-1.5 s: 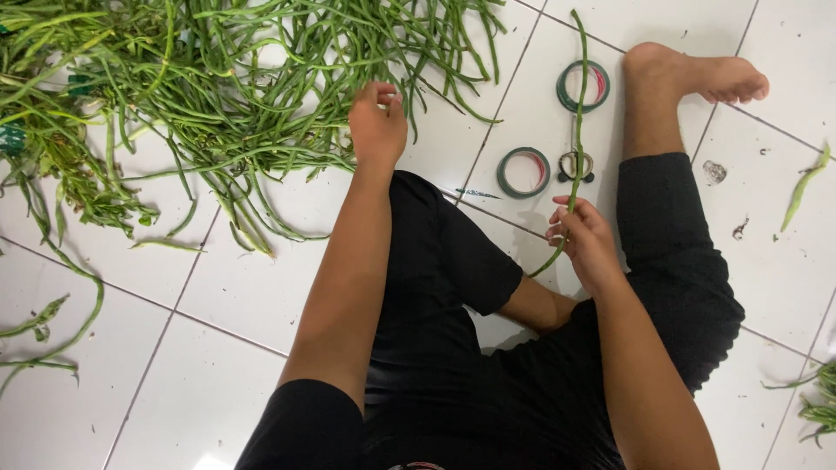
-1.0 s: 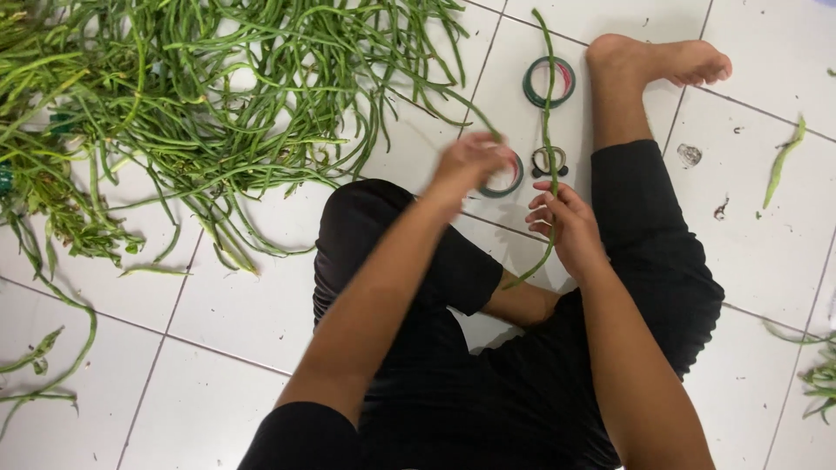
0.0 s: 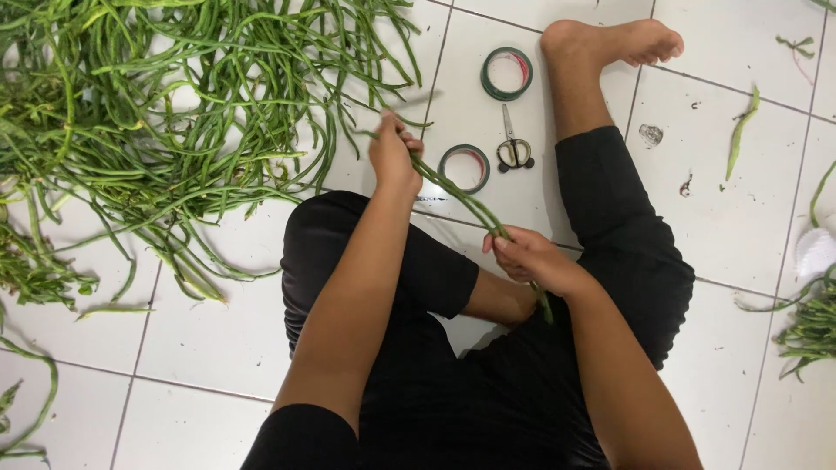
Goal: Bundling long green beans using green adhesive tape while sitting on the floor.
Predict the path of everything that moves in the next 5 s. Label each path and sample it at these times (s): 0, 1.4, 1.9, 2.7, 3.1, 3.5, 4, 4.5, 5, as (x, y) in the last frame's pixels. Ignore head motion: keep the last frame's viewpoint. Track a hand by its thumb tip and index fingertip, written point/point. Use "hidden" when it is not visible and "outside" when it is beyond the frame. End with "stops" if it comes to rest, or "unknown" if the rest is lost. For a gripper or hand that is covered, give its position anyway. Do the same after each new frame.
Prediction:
bunch of long green beans: (464, 198) (502, 175) (501, 166) (530, 175) (524, 168) (506, 181) (502, 187) (498, 187) (453, 192)
left hand: (388, 107)/(403, 119) (346, 137)/(342, 146) (424, 111)/(429, 106) (509, 68)/(522, 77) (522, 165)/(496, 164) (490, 161)/(486, 155) (488, 154)/(476, 153) (512, 188)/(503, 198) (401, 119)/(412, 121)
right hand: (496, 235)/(489, 255) (499, 209)/(491, 213) (503, 205)/(493, 211) (536, 188)/(522, 196) (528, 189)/(516, 199) (513, 203)/(502, 217) (511, 207)/(502, 222) (503, 214)/(496, 228) (493, 227)/(487, 249)

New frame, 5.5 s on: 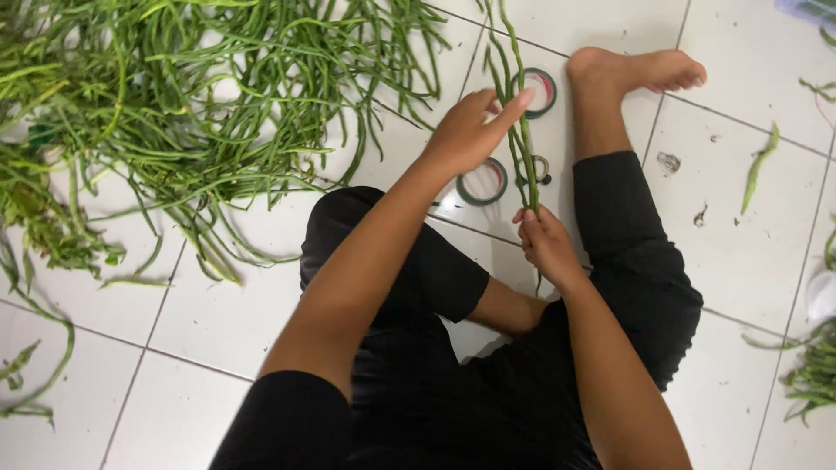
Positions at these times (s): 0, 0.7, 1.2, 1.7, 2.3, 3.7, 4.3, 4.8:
bunch of long green beans: (525, 163) (511, 179) (511, 176) (512, 171) (552, 163) (513, 178) (510, 165) (510, 156)
left hand: (516, 101)/(502, 113) (364, 173)/(352, 157) (362, 131)/(357, 127) (381, 39)/(379, 27) (479, 112)/(491, 108) (253, 257)/(244, 239) (255, 256)/(227, 248) (243, 291)/(219, 276)
right hand: (528, 213)/(515, 223) (529, 216)/(515, 229) (525, 215)/(512, 226) (526, 211)/(513, 219) (563, 191)/(544, 197) (532, 197)/(516, 211) (532, 195)/(523, 202) (533, 185)/(524, 193)

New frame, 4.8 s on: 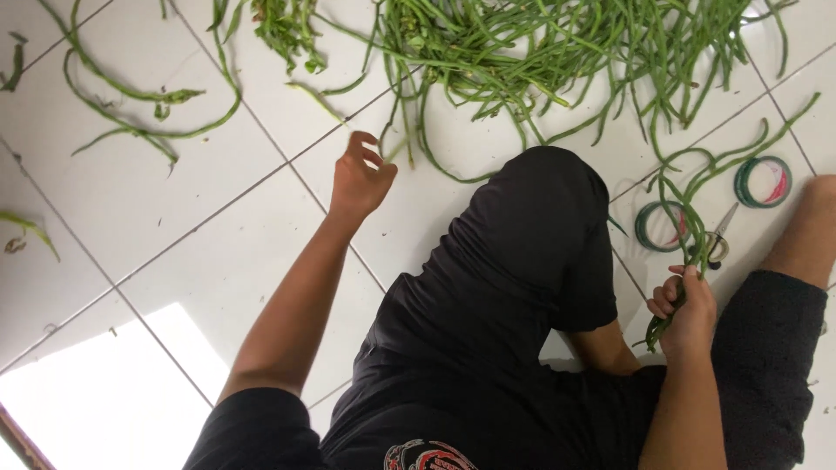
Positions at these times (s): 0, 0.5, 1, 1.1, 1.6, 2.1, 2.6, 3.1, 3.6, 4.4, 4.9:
bunch of long green beans: (692, 228) (681, 215) (681, 213) (677, 213) (675, 212) (678, 211) (685, 222) (692, 236) (693, 236) (719, 269) (721, 288)
short pale green bean piece: (317, 99) (317, 99) (326, 98) (346, 102) (382, 128) (411, 134) hidden hidden hidden hidden hidden
left hand: (384, 174)/(374, 147) (186, 161)/(189, 143) (353, 133)/(346, 128) (347, 141)/(346, 131) (357, 157)/(354, 148) (343, 131)/(348, 126) (401, 122)/(385, 106) (507, 153)/(539, 131) (513, 114)/(518, 105) (723, 269)/(744, 242) (706, 319)/(718, 283)
right hand: (694, 268)/(677, 269) (689, 253)/(673, 257) (685, 255)/(671, 259) (682, 255)/(668, 259) (678, 251)/(663, 256) (679, 248)/(664, 254) (679, 259)/(667, 261) (683, 268)/(669, 271) (685, 266)/(669, 272) (718, 284)/(692, 281) (718, 300)/(692, 292)

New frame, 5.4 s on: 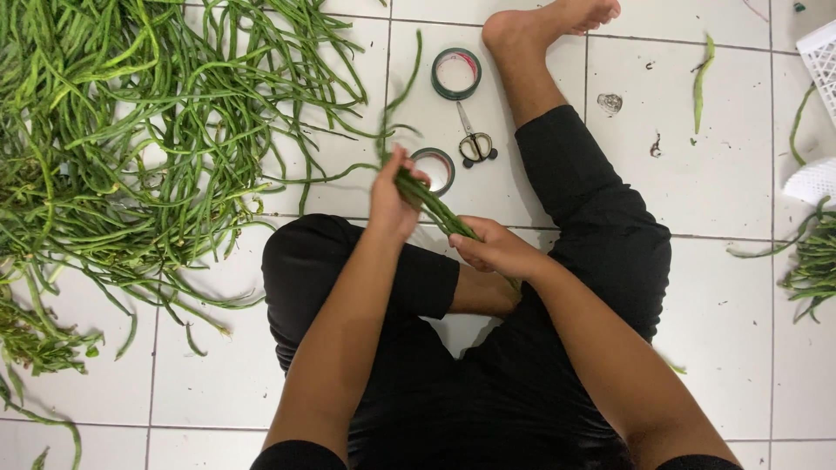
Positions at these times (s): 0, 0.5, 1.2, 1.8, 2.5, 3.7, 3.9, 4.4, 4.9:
bunch of long green beans: (431, 202) (420, 155) (480, 148) (483, 139) (476, 141) (428, 198) (406, 184) (484, 140) (485, 146)
left hand: (393, 146)/(403, 157) (365, 55)/(375, 49) (374, 180)/(369, 182) (361, 150)/(355, 138) (377, 144)/(367, 139) (399, 128)/(403, 146) (342, 93)/(355, 99) (449, 97)/(408, 87) (394, 169)/(385, 165)
right hand: (452, 236)/(457, 251) (456, 216)/(451, 224) (478, 187)/(469, 198) (486, 187)/(477, 198) (482, 187)/(471, 199) (449, 234)/(431, 232) (445, 230)/(434, 228) (475, 181)/(468, 179) (481, 182)/(472, 182)

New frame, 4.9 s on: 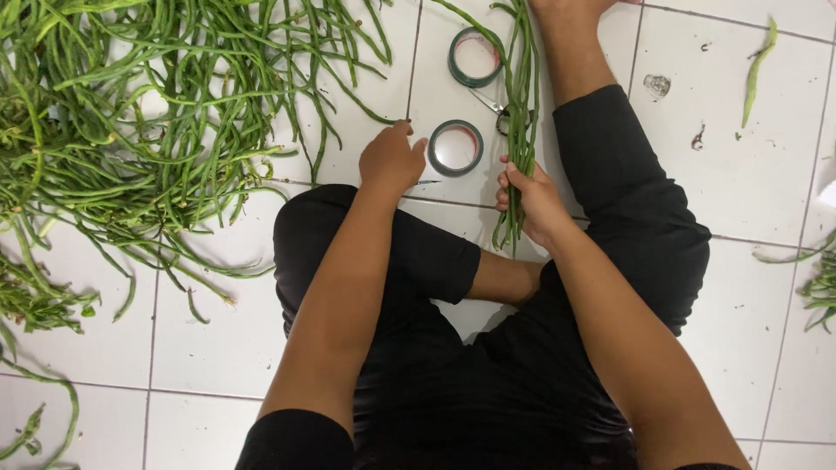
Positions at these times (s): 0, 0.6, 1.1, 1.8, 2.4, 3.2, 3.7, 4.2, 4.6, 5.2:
bunch of long green beans: (520, 124) (516, 124) (523, 117) (516, 93) stops
green adhesive tape roll: (456, 148) (467, 118) (467, 115) (473, 137) (483, 139) (492, 148) (489, 155) (487, 162) (485, 166) (494, 177)
left hand: (419, 140)/(409, 134) (439, 130)/(435, 114) (442, 119)/(441, 101) (434, 118)/(441, 108) (456, 115)/(470, 109) (471, 126)/(479, 123) (473, 129)/(480, 126) (476, 133)/(483, 131) (473, 143)/(479, 137) (509, 188)/(509, 163)
right hand: (512, 162)/(501, 161) (497, 173)/(493, 171) (500, 168)/(502, 163) (456, 181)/(474, 159) (512, 159)/(517, 129) (509, 157)/(515, 139) (514, 156)/(511, 149) (516, 156)/(515, 158) (513, 150)/(510, 161) (505, 161)/(497, 169)

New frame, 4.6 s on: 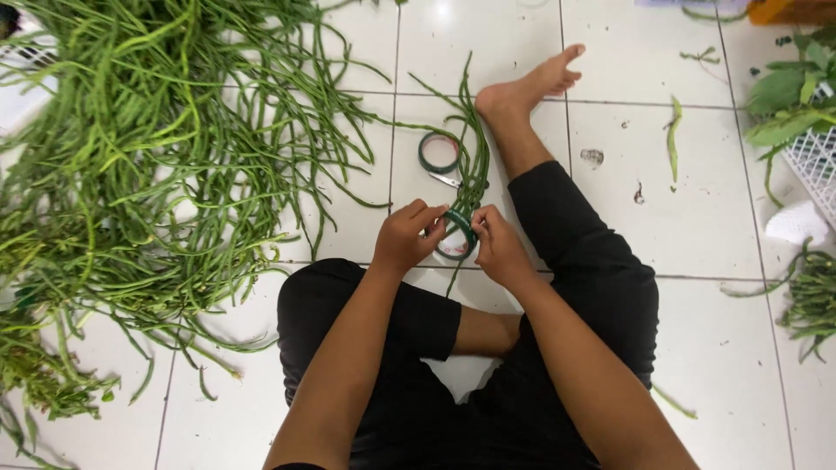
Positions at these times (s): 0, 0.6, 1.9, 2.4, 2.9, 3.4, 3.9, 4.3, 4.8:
green adhesive tape roll: (455, 235) (465, 243) (465, 239) (458, 232) (460, 228) (455, 240) (492, 220) stops
left hand: (441, 218)/(444, 213) (477, 251)/(473, 231) (402, 198)/(410, 208) (452, 233)/(451, 224) (453, 226)/(453, 229) (452, 225)/(451, 230) (454, 256)/(420, 216) (448, 263)/(436, 244) (440, 236)/(437, 238)
right hand: (476, 220)/(475, 229) (474, 229)/(468, 236) (458, 245)/(461, 227) (454, 247)/(460, 221) (457, 240)/(455, 216) (459, 239)/(449, 224) (487, 216)/(483, 220) (483, 224)/(480, 223) (486, 223)/(482, 221)

